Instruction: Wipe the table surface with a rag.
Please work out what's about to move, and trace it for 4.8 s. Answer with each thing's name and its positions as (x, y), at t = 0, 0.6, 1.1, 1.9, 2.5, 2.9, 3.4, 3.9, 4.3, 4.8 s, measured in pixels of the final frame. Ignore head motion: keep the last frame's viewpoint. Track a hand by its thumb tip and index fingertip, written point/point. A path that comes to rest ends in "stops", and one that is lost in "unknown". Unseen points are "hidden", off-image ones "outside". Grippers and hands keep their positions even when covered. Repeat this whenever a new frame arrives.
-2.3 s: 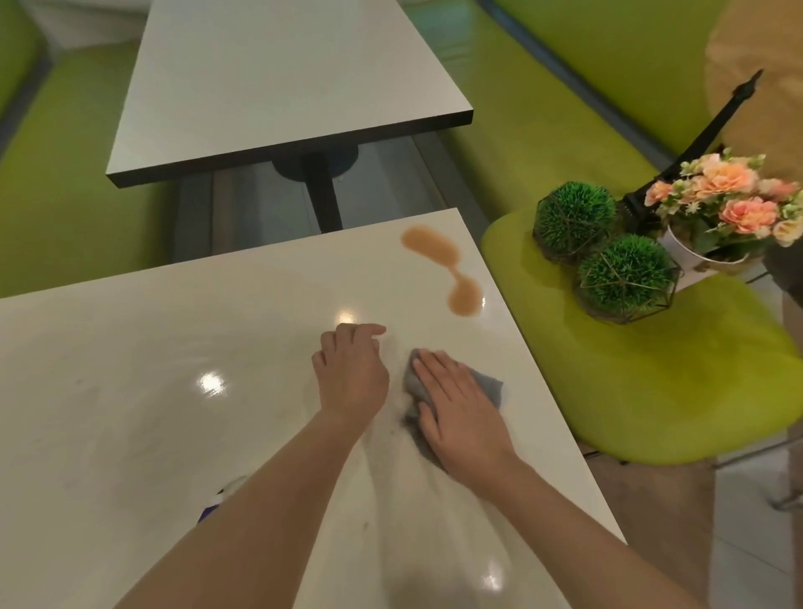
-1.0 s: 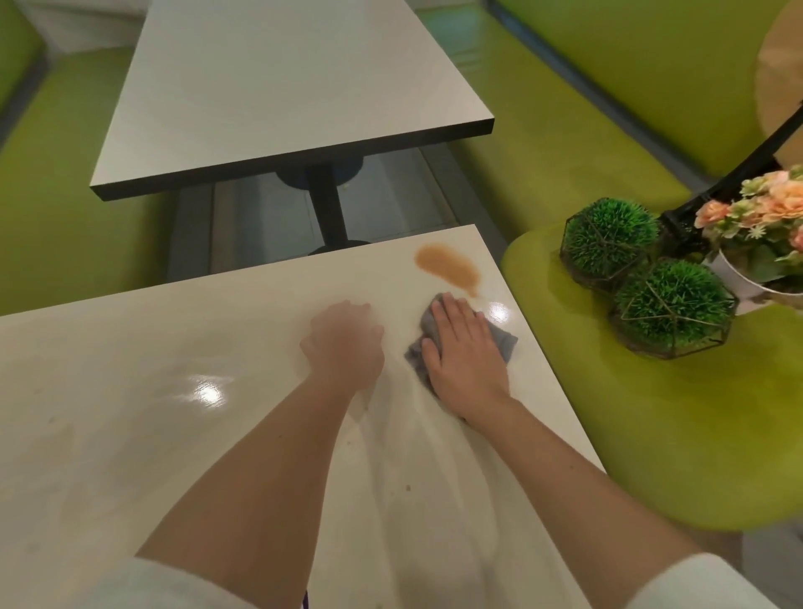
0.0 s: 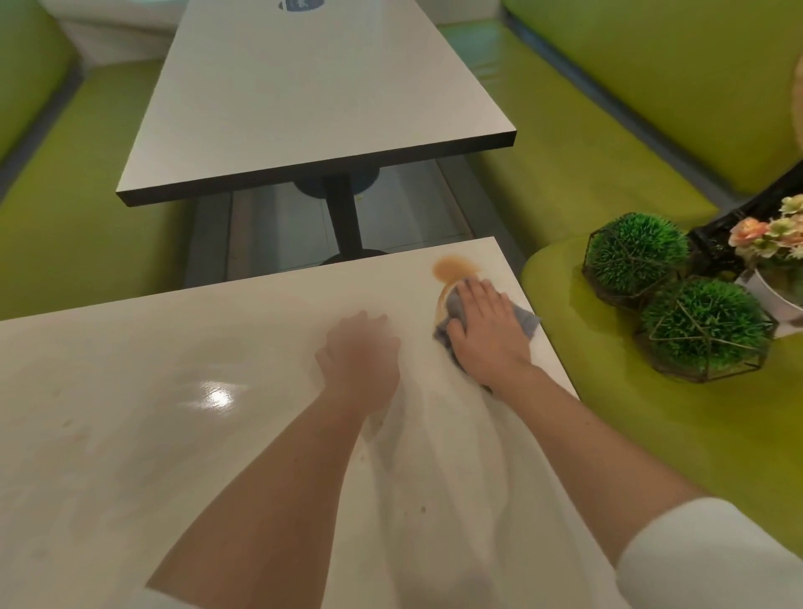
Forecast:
gray folded rag: (484, 326) (467, 353) (457, 309) (457, 287) (423, 302) (449, 324) (448, 321) (458, 316) (426, 361) (408, 395)
left hand: (387, 334)/(377, 312) (381, 316)/(363, 290) (378, 319)/(349, 285) (380, 319)/(352, 285) (380, 320)/(351, 286) (380, 321)/(353, 287) (379, 320)/(352, 287) (378, 319)/(351, 287) (355, 321)/(353, 301) (319, 372)/(290, 340)
right hand: (456, 317)/(464, 282) (443, 351)/(430, 310) (429, 302)/(424, 269) (428, 275)/(429, 247) (394, 301)/(378, 275) (427, 326)/(410, 305) (424, 320)/(410, 288) (433, 313)/(421, 281) (391, 367)/(387, 324) (372, 410)/(369, 351)

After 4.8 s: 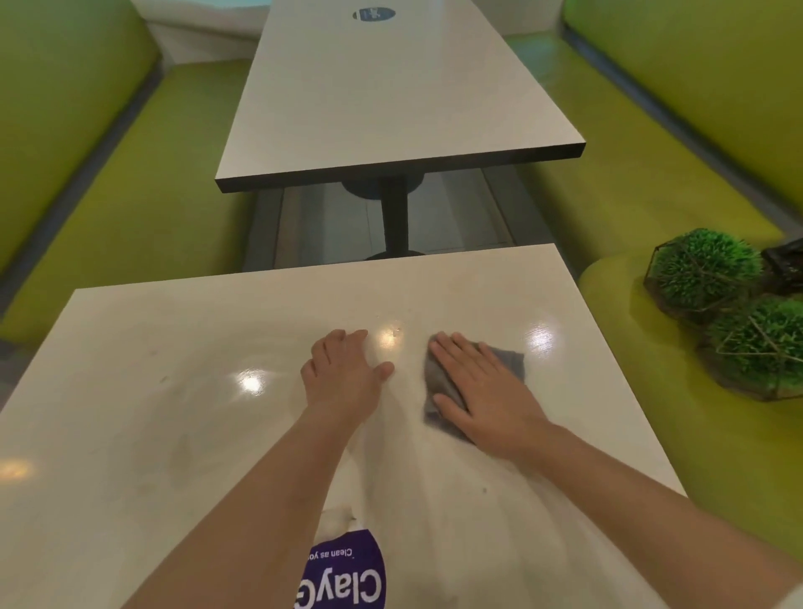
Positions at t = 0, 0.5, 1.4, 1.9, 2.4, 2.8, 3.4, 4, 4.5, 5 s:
gray folded rag: (470, 384) (458, 367) (490, 355) (482, 340) (465, 346) (469, 348) (428, 320) (518, 277) (432, 290) (538, 278)
left hand: (385, 356)/(358, 324) (384, 355)/(360, 326) (382, 357)/(357, 328) (383, 356)/(359, 327) (383, 356)/(358, 327) (385, 353)/(361, 327) (375, 340)/(349, 293) stops
right hand: (437, 395)/(434, 341) (431, 372)/(418, 331) (446, 372)/(469, 325) (475, 345)/(480, 359) (495, 321)/(489, 313) (447, 344)/(443, 326) (392, 315)/(393, 289) (488, 271)/(486, 249) (397, 286)/(396, 263) (509, 273)/(508, 251)

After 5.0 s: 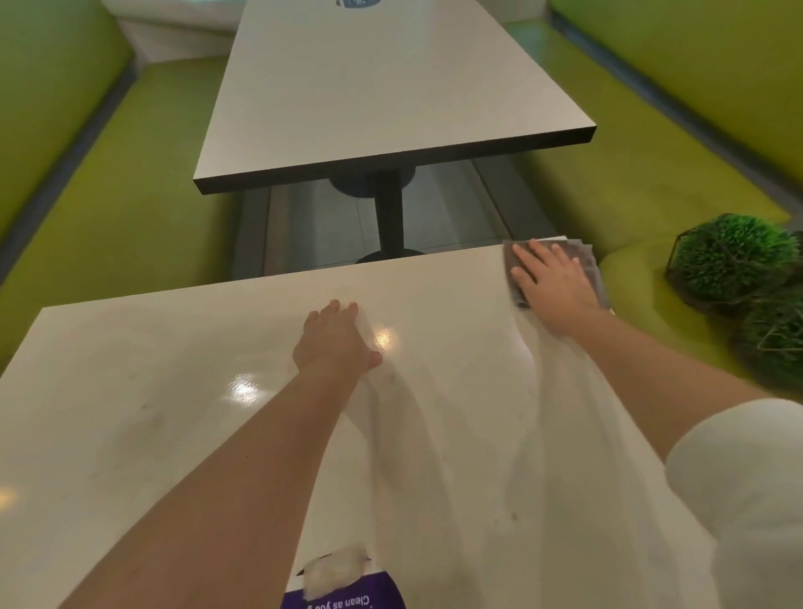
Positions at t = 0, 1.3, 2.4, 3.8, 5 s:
gray folded rag: (553, 275) (459, 445) (630, 515) outside outside
left hand: (376, 351)/(349, 297) (358, 482)/(338, 425) outside/(356, 542) outside outside
right hand: (521, 271)/(518, 246) (412, 450)/(405, 406) (581, 515)/(567, 459) outside outside

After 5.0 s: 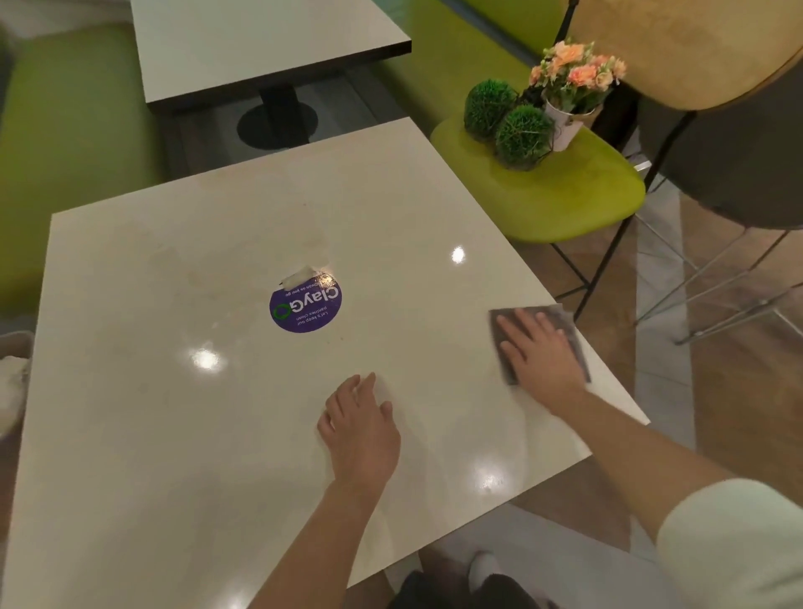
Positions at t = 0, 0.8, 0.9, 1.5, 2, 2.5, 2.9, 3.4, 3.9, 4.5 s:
gray folded rag: (538, 344) (577, 390) (585, 388) (589, 428) (483, 478) (486, 468) (320, 524) (408, 438) (383, 419) (275, 420)
left hand: (381, 402)/(367, 373) (392, 419)/(368, 389) (395, 429)/(371, 397) (418, 483)/(400, 446) (375, 515)/(379, 513) (231, 532)/(235, 495) (206, 498)/(192, 456) (217, 491)/(196, 448) (214, 456)/(194, 432) (193, 439)/(189, 417)
right hand: (511, 341)/(505, 317) (543, 388)/(536, 357) (553, 383)/(547, 354) (560, 432)/(545, 398) (452, 501)/(434, 446) (449, 476)/(441, 428) (276, 554)/(273, 516) (369, 433)/(377, 398) (348, 421)/(351, 388) (234, 435)/(237, 405)

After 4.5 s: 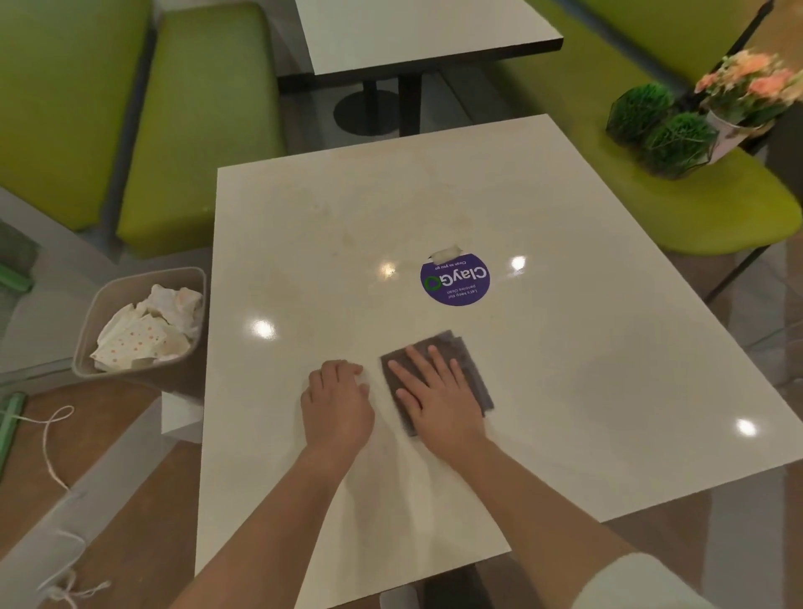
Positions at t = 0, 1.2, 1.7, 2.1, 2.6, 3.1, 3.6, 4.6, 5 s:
gray folded rag: (437, 380) (523, 289) (453, 294) (483, 293) (384, 265) (480, 219) (405, 221) (451, 185) (389, 184)
left hand: (361, 384)/(355, 364) (370, 322)/(367, 303) (370, 316)/(366, 309) (358, 289)/(363, 283) (336, 256)/(331, 233) (358, 244)/(338, 219) (360, 242)/(337, 217) (346, 208)/(325, 179) (347, 208)/(326, 178)
right hand: (405, 387)/(396, 362) (495, 281)/(496, 260) (428, 297)/(419, 281) (453, 292)/(450, 276) (357, 267)/(349, 257) (456, 219)/(453, 200) (383, 219)/(375, 211) (428, 181)/(425, 167) (365, 180)/(362, 167)

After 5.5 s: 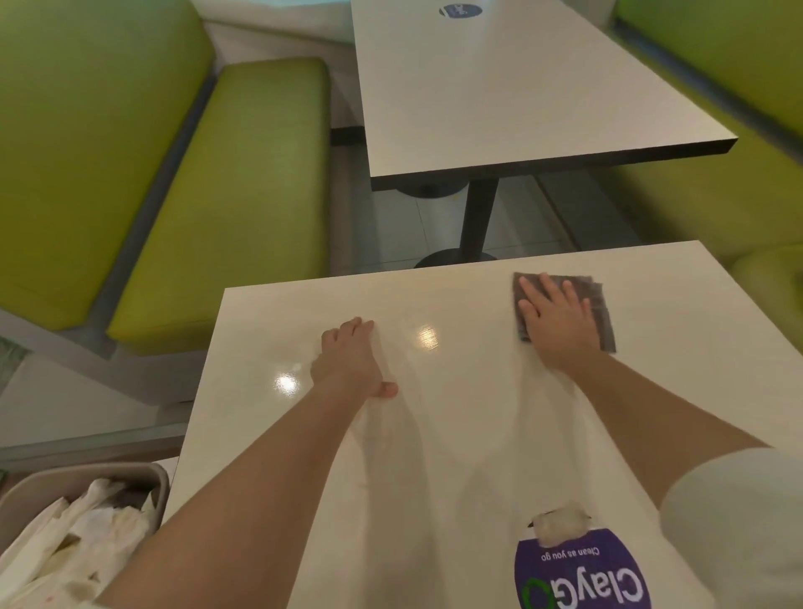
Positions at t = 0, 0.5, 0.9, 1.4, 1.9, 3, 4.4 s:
gray folded rag: (562, 311) (488, 302) (497, 285) (520, 297) (423, 348) (312, 302) (388, 373)
left hand: (394, 386)/(367, 316) (394, 386)/(366, 313) (395, 386)/(368, 314) (397, 387)/(366, 315) (287, 359)/(301, 334) (254, 385)/(217, 363) (181, 421)/(207, 431)
right hand: (528, 301)/(528, 277) (454, 299)/(449, 276) (463, 273)/(466, 252) (487, 288)/(487, 266) (387, 347)/(381, 321) (274, 301)/(274, 279) (351, 368)/(350, 340)

